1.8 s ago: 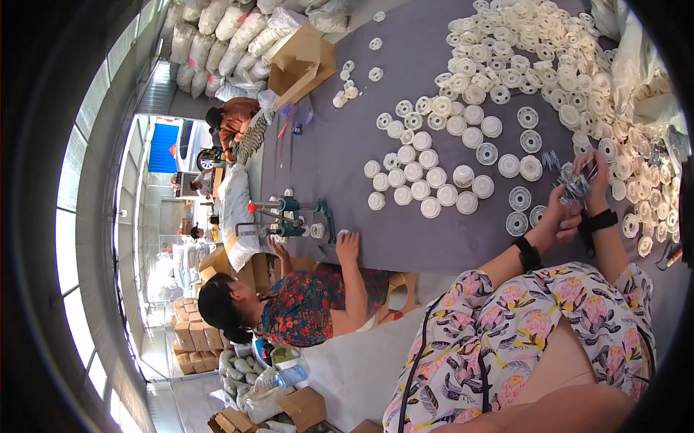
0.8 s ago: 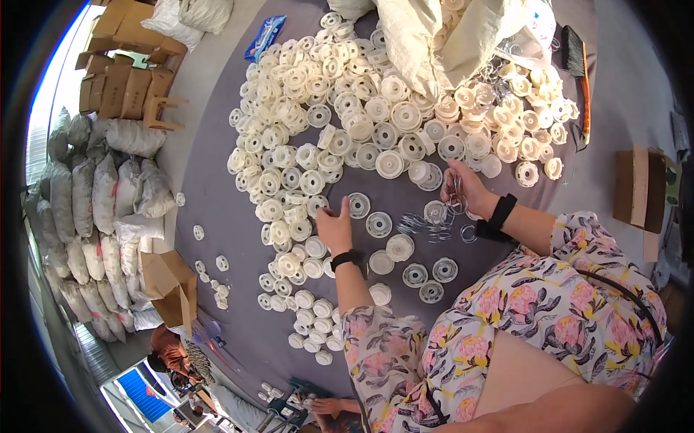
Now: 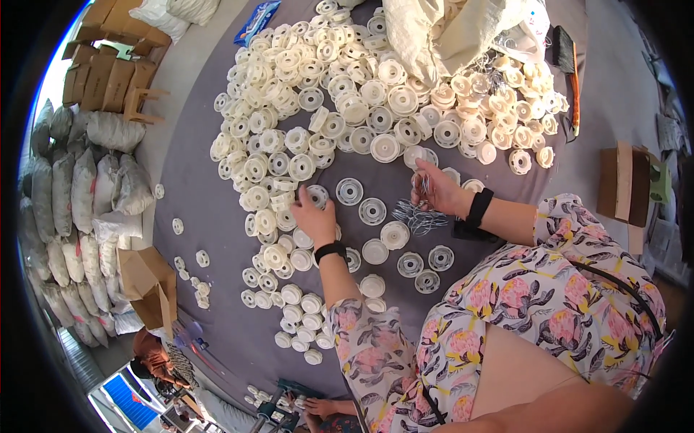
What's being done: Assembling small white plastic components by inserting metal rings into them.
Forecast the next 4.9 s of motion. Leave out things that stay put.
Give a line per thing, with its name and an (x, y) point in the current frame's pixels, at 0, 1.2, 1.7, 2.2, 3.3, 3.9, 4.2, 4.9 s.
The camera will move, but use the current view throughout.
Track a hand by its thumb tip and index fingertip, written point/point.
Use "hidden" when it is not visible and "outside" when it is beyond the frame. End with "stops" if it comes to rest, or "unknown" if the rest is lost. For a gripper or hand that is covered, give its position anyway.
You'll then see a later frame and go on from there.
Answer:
bunch of metal rings: (421, 187) (434, 189) (445, 183) (465, 190) (455, 176) (445, 181) (450, 188) hidden
white plastic disc: (316, 196) (345, 193) stops
left hand: (326, 202)/(301, 187) (369, 184)/(361, 180) (429, 222)/(420, 201) (471, 204)/(454, 182) (460, 187)/(449, 174) (432, 188)/(426, 173) (447, 190)/(438, 169) (428, 174)/(413, 165)
right hand: (418, 158)/(418, 185) (423, 166)/(417, 178) (441, 156)/(435, 167) (468, 158)/(463, 163) (455, 159)/(446, 163) (453, 175)/(442, 165) (450, 174)/(442, 181) (440, 157)/(441, 153)

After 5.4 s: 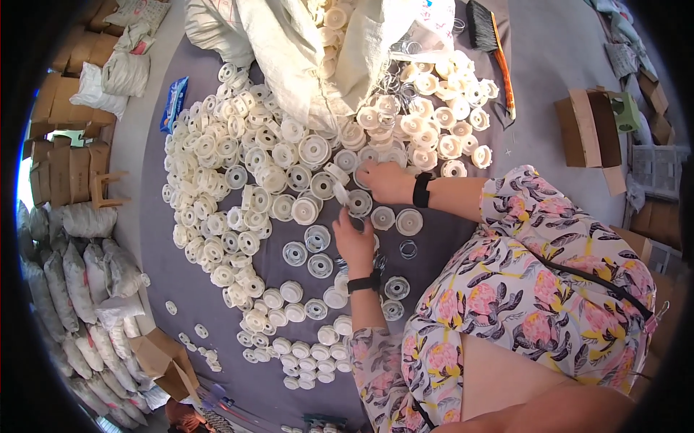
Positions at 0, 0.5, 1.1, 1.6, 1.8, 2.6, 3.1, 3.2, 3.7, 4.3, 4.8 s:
cluster of metal rings: (373, 265) (373, 265) (373, 265) (373, 265) (373, 265) (369, 267) (363, 266) (359, 266) (375, 253) (387, 227) (361, 250)
white plastic disc: (365, 175) (375, 193) (377, 197) stops
white plastic disc: hidden (336, 173) (336, 173) (332, 190) (331, 189) (331, 187) (330, 199) stops
small white plastic cap: hidden hidden hidden hidden (334, 227) (333, 223) (333, 223) (333, 223) (333, 223) (337, 223) (346, 232)
left hand: (369, 222)/(350, 210) (366, 212)/(344, 200) (338, 199)/(327, 179) (339, 223)/(320, 203) (355, 245)/(335, 233) (374, 265)/(358, 261) (366, 266)/(355, 261) (358, 266)/(354, 259) (373, 252)/(367, 246) (340, 233)/(324, 222) (369, 245)/(363, 238)
right hand: (376, 193)/(365, 178) (379, 205)/(371, 185) (393, 202)/(383, 189) (356, 191)/(336, 183) (403, 230)/(395, 220) (337, 192)/(326, 173) (338, 212)/(322, 195) (342, 228)/(327, 209) (367, 237)/(366, 240) (374, 217)/(371, 214) (367, 232)/(360, 221)

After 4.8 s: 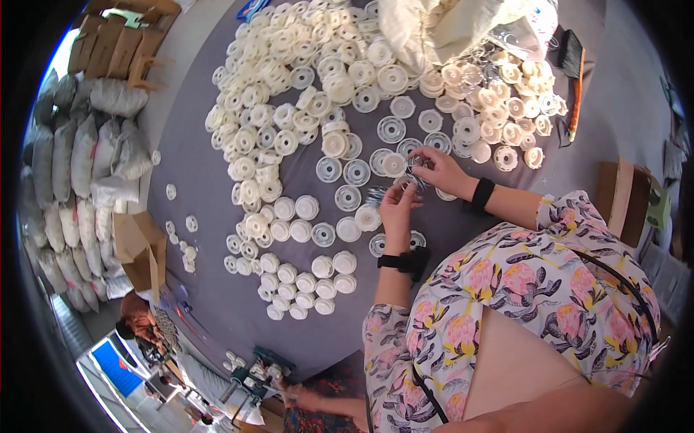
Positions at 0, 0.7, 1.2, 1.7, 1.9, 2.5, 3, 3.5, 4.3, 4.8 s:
cluster of metal rings: (410, 179) hidden hidden hidden hidden (450, 202) (448, 227) hidden hidden hidden
white plastic disc: (391, 129) (391, 129) (391, 129) (391, 129) (391, 129) (391, 129) (391, 129) (391, 129) (391, 129) (369, 143)
small white plastic cap: (394, 165) (393, 170) (392, 180) (429, 207) (450, 224) stops
small white plastic cap: (335, 144) (335, 144) (335, 144) (333, 145) (332, 148) (398, 219) (413, 221) (429, 223) stops
white plastic disc: hidden hidden hidden hidden hidden (346, 121) (346, 121) (346, 121) (342, 121) (359, 170)
left hand: (410, 187)/(404, 180) (384, 170)/(368, 157) (379, 171)/(361, 161) (354, 150)/(325, 140) (346, 153)/(319, 143) (414, 221)/(387, 209) (451, 227)/(436, 205) (401, 221)/(382, 214) (359, 137)/(343, 124) (359, 170)/(351, 164)
right hand: (414, 171)/(410, 160) (408, 180)/(394, 159) (407, 190)/(403, 184) (438, 220)/(431, 209) (427, 202)/(424, 200) (441, 195)/(434, 190) (445, 205)/(438, 204) (440, 212)/(438, 211) (460, 155)/(459, 157) (375, 155)/(368, 136)

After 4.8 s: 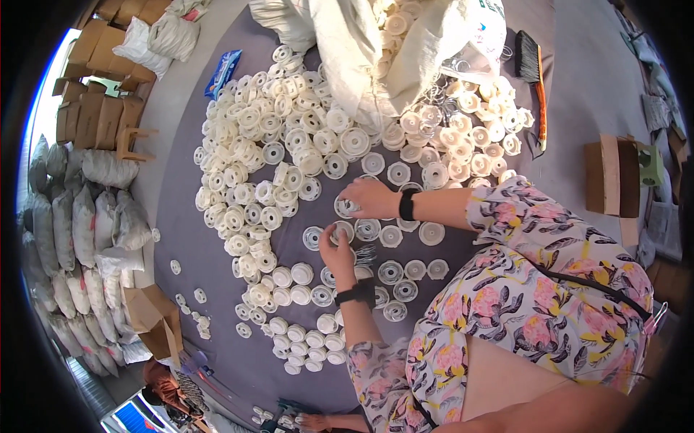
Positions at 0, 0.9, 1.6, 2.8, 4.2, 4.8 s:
white plastic disc: hidden (442, 178) (442, 178) (442, 178) (442, 178) (466, 229)
left hand: (342, 232)/(334, 227) (361, 236)/(354, 230) (348, 240)/(334, 235) (413, 241)/(404, 233) (429, 177)/(417, 176) (470, 240)/(459, 227)
right hand: (353, 216)/(344, 199) (437, 124)/(436, 119) (423, 158)/(420, 160) (414, 240)/(408, 233) (450, 181)/(446, 179) (475, 217)/(475, 213)

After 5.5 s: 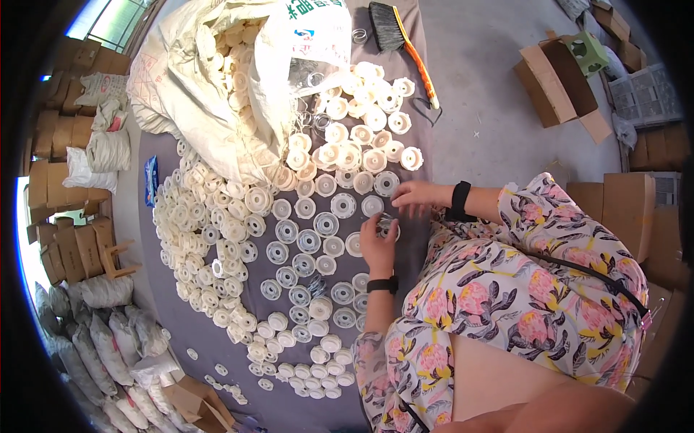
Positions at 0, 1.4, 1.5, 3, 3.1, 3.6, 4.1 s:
tangle of metal rings: (316, 117) (319, 117) (320, 120) (372, 213) (373, 215) (373, 217) (367, 215)
left hand: (394, 223)/(379, 214) (373, 222)/(359, 213) (370, 221)/(356, 211) (380, 221)/(363, 210) (383, 223)/(366, 212) (382, 226)/(364, 212) (372, 229)/(361, 215)
right hand: (397, 206)/(393, 202) (328, 123)/(328, 119) (331, 124)/(330, 119) (377, 210)/(376, 212) (378, 207)/(376, 212) (378, 207)/(377, 213) (375, 213)/(374, 216)

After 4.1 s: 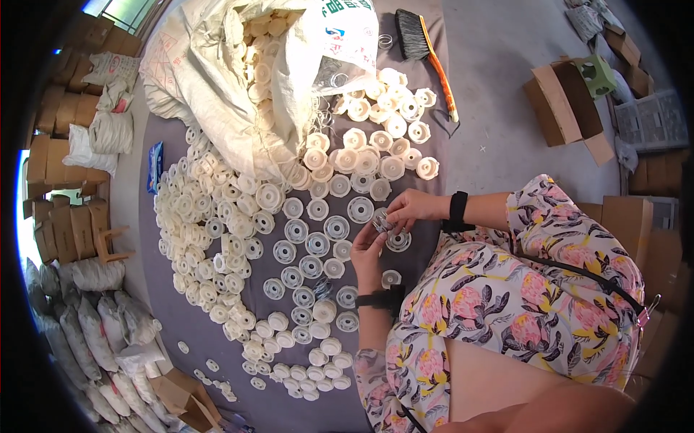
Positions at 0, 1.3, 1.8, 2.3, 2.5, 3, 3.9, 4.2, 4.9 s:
tangle of metal rings: (382, 221) (353, 288) (358, 302) (375, 271) (387, 243) (379, 206) (384, 211) (375, 203) (378, 209)
left hand: (384, 235)/(373, 221) (357, 298)/(339, 300) (367, 312)/(345, 313) (385, 283)/(362, 278) (397, 254)/(374, 249) (394, 210)/(371, 213) (388, 209)/(386, 220) (386, 206)/(369, 216) (391, 209)/(369, 210)
right hand: (389, 220)/(386, 222) (349, 262)/(351, 270) (344, 285)/(346, 292) (360, 255)/(370, 262) (369, 226)/(378, 234) (367, 188)/(376, 198) (366, 194)/(378, 201) (362, 193)/(363, 202) (366, 193)/(373, 198)

